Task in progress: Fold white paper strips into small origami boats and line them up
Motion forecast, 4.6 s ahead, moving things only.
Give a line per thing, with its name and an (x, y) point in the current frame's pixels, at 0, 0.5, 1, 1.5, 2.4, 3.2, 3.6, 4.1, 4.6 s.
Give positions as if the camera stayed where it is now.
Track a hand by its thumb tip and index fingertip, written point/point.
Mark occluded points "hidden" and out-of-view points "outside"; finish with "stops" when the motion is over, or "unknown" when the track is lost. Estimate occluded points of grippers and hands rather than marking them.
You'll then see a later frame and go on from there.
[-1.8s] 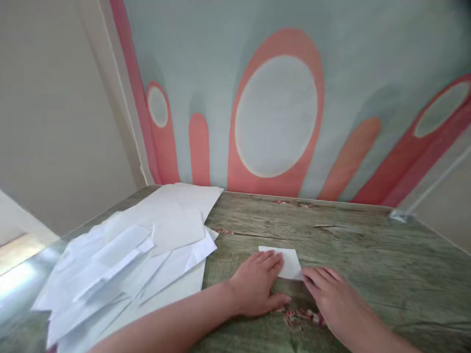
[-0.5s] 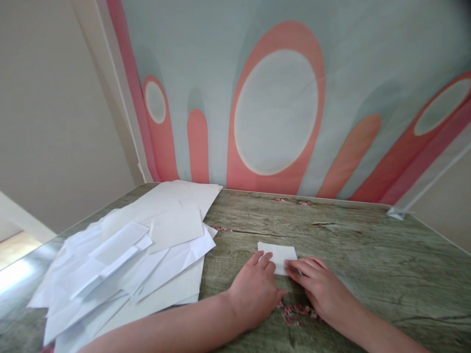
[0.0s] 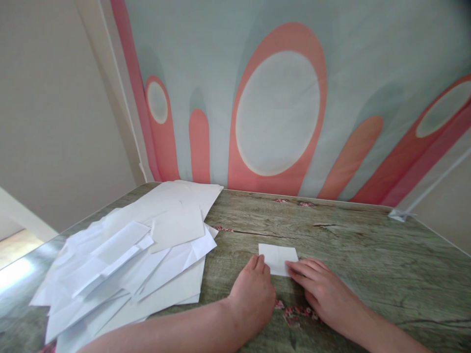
left hand: (275, 295)/(269, 280) (280, 292)/(274, 280) (286, 299)/(282, 277) (287, 301)/(280, 282) (288, 302)/(280, 278) (288, 300)/(284, 273) stops
right hand: (310, 284)/(286, 275) (309, 280)/(294, 277) (307, 281)/(292, 275) (301, 277)/(296, 281) (289, 258)/(292, 264) stops

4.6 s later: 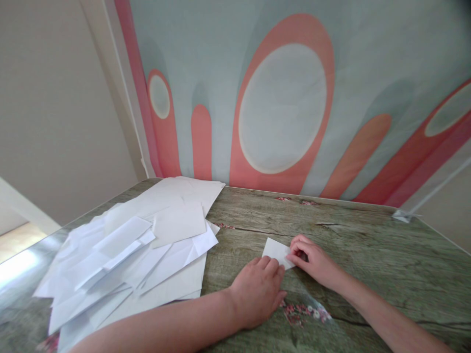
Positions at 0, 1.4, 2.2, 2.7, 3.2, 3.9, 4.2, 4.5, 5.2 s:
right hand: (288, 255)/(294, 260) (289, 256)/(289, 256) (301, 279)/(288, 271) (299, 283)/(288, 269) (321, 271)/(307, 262) (303, 281)/(291, 267) (302, 285)/(290, 268) (307, 286)/(286, 270) (311, 283)/(287, 269)

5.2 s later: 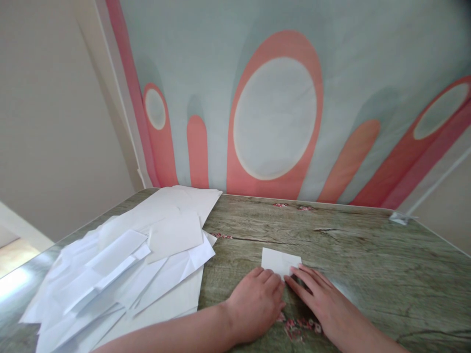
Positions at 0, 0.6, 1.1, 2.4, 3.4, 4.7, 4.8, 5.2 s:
small folded white paper: (280, 263) (280, 264) (280, 263) (283, 276) (286, 272) stops
left hand: (289, 308)/(285, 288) (289, 308)/(286, 286) (287, 309)/(284, 289) (283, 309)/(281, 305) (283, 290)/(282, 295) (281, 293)/(282, 292) (281, 293)/(281, 292) (279, 297)/(279, 295)
right hand: (313, 294)/(287, 280) (312, 293)/(288, 279) (311, 295)/(287, 279) (299, 297)/(290, 289) (303, 292)/(296, 295) (306, 299)/(289, 288) (307, 300)/(288, 288) (314, 305)/(291, 295)

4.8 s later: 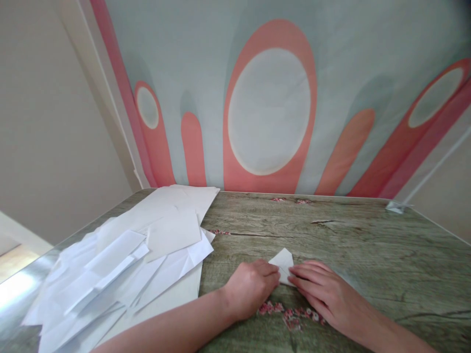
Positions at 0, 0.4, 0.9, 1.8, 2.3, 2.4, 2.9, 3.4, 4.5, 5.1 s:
left hand: (279, 285)/(279, 284) (277, 289)/(277, 287) (276, 289)/(278, 285) (290, 308)/(290, 284) (287, 302)/(289, 283) (288, 303)/(289, 282) (287, 298)/(289, 283) (291, 307)/(288, 281) (295, 316)/(286, 280) (295, 316)/(286, 281)
right hand: (304, 290)/(285, 279) (311, 295)/(288, 287) (312, 294)/(288, 287) (318, 291)/(291, 286) (319, 294)/(291, 289) (317, 294)/(291, 290) (311, 299)/(289, 293) (307, 301)/(284, 290) (309, 299)/(283, 284) (303, 301)/(284, 286)

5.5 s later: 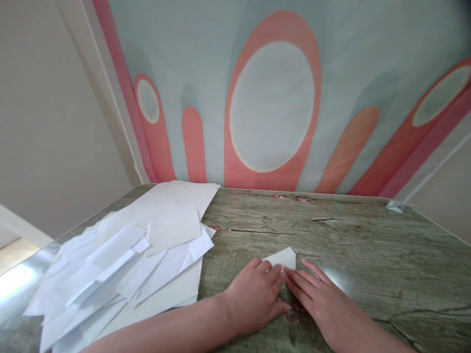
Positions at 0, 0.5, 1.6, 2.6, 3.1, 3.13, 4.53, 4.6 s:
small folded white paper: (282, 262) (280, 263) (280, 257) stops
left hand: (294, 311)/(286, 276) (282, 304)/(275, 275) (268, 266)/(267, 253) (266, 254)/(260, 242) stops
right hand: (292, 299)/(282, 281) (292, 298)/(282, 282) (294, 292)/(278, 274) (285, 259)/(278, 252) (286, 257)/(283, 248) stops

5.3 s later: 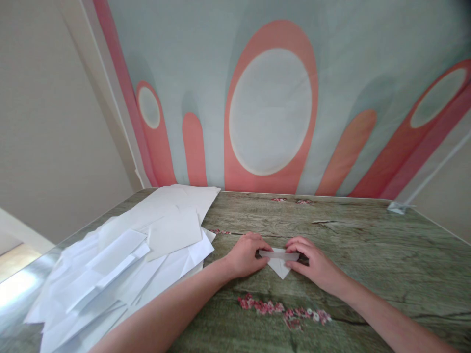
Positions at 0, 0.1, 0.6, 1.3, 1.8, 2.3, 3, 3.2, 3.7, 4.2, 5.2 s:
left hand: (267, 260)/(273, 255) (269, 261)/(276, 256) (271, 265)/(280, 258) (274, 268)/(279, 260) (278, 273)/(279, 258) (287, 290)/(277, 257) (288, 288)/(278, 256) (289, 287)/(279, 255) (280, 286)/(266, 252) (275, 283)/(259, 256) (268, 267)/(260, 251)
right hand: (288, 262)/(287, 258) (288, 263)/(285, 259) (288, 263)/(279, 259) (288, 262)/(280, 258) (286, 270)/(279, 259) (285, 273)/(280, 256) (286, 274)/(284, 254) (283, 276)/(280, 255) (285, 276)/(283, 256) (290, 269)/(291, 261) (292, 256)/(290, 252)

